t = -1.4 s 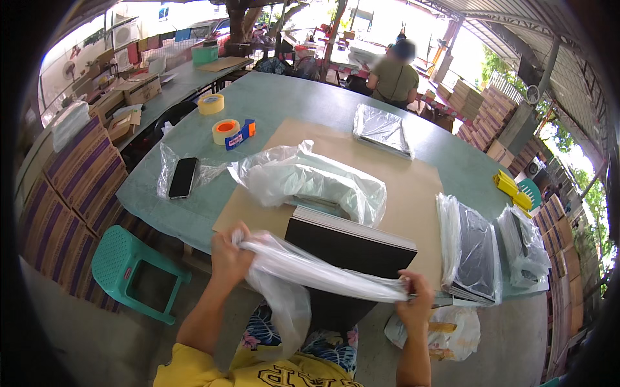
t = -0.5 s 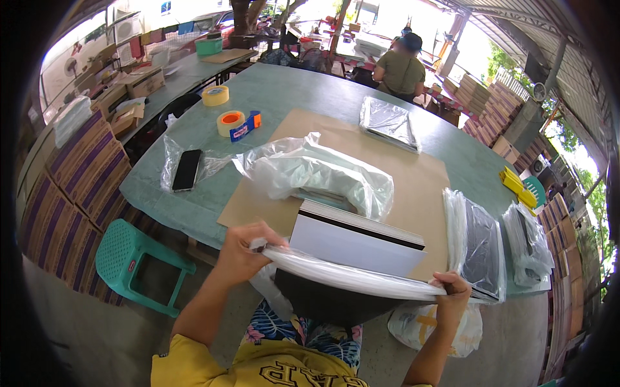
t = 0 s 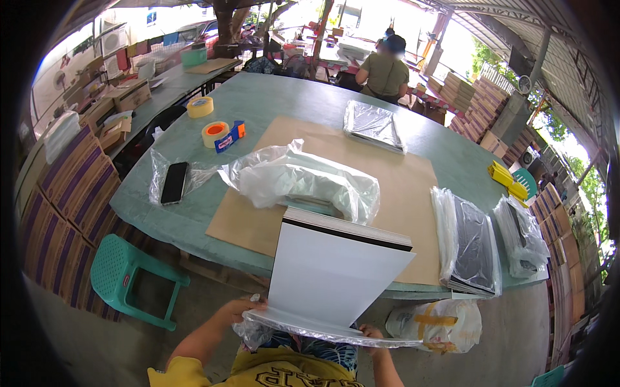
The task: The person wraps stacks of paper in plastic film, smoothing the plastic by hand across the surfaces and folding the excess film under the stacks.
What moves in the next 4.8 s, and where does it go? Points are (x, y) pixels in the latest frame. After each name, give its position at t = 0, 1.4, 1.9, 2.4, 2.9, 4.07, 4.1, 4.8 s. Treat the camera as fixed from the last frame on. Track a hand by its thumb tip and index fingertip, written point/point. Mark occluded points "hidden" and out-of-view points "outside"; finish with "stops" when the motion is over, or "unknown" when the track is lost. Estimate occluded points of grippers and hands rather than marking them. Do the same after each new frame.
clear plastic sleeve: (325, 331) (303, 358) (309, 365) stops
clear plastic sleeve: (252, 331) (228, 311) (337, 305) (316, 302) (316, 298) (304, 299) (302, 299) (314, 290)
left hand: (264, 308)/(266, 305) (301, 344)/(303, 337) (325, 297)/(326, 276) (295, 269)/(292, 274) (296, 273)/(291, 269) (335, 328)/(320, 327) (338, 328)/(323, 327) (306, 297)/(301, 282)
right hand: (360, 334)/(358, 332) (311, 354)/(311, 337) (328, 307)/(326, 297) (343, 338)/(340, 312) (350, 305)/(349, 310) (340, 318)/(336, 317) (342, 318)/(337, 317) (366, 317)/(360, 312)

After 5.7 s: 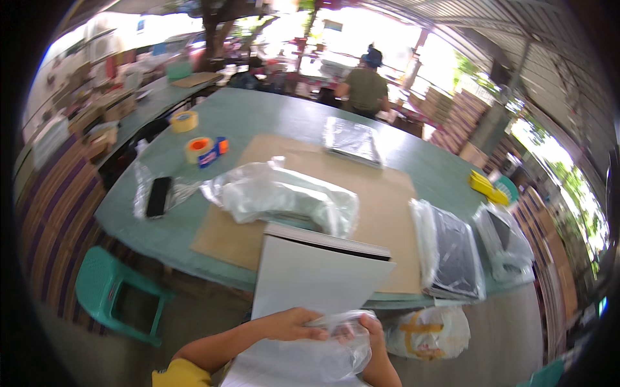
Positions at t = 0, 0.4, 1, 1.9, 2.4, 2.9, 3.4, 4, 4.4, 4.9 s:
stack of black and white paper sheets: (318, 276) (318, 276) (318, 276) (318, 276) (318, 280) (326, 280) (312, 279) (306, 285) (317, 280) (307, 287)
clear plastic sleeve: (337, 343) (338, 343) (337, 321) (341, 318) (324, 272) (333, 276) (304, 335) (286, 353) (302, 347) (293, 361)
left hand: (323, 331)/(322, 335) (303, 347)/(297, 351) (291, 353)/(291, 342) (272, 347)/(272, 342) (245, 257)/(252, 233) (254, 263)/(266, 249) (234, 311)/(240, 309) (246, 324)/(246, 319) (254, 380)/(277, 375) (270, 336)/(273, 333)
right hand: (360, 324)/(346, 336) (356, 353)/(342, 353) (352, 338)/(359, 321) (395, 303)/(395, 292) (398, 295)/(393, 265) (402, 290)/(398, 272) (359, 338)/(352, 334) (336, 335)/(336, 333) outside/(326, 385) (324, 345)/(320, 343)

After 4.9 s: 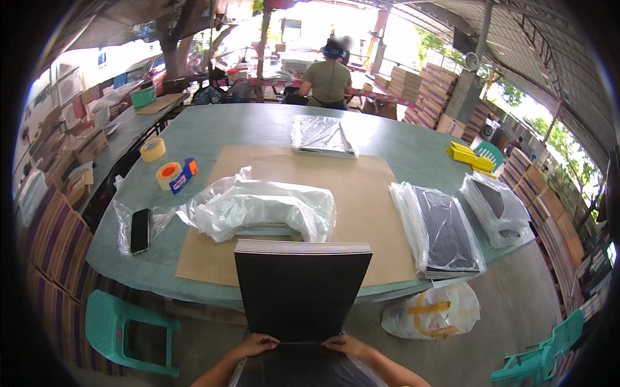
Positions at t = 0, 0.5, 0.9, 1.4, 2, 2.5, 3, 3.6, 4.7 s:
clear plastic sleeve: (300, 368) (301, 369) (300, 367) (298, 368) (301, 369) (304, 365) (303, 365) outside hidden
clear plastic sleeve: hidden hidden hidden hidden (297, 208) (288, 203) (260, 200) (344, 346) (339, 322)
left hand: (273, 346)/(276, 343) (274, 344)/(277, 342) (274, 345)/(277, 343) (274, 345)/(277, 343) (274, 344)/(277, 342) (275, 342)/(277, 340) (259, 333)/(261, 329) (304, 364)/(310, 357) (285, 295)/(282, 272)
right hand: (328, 347)/(324, 345) (355, 233)/(350, 232) (317, 239)/(319, 237) (317, 240)/(318, 237) (343, 196)/(341, 200) (322, 211)/(325, 202) (327, 189)/(333, 188) (394, 297)/(375, 299) (353, 323)/(351, 321)

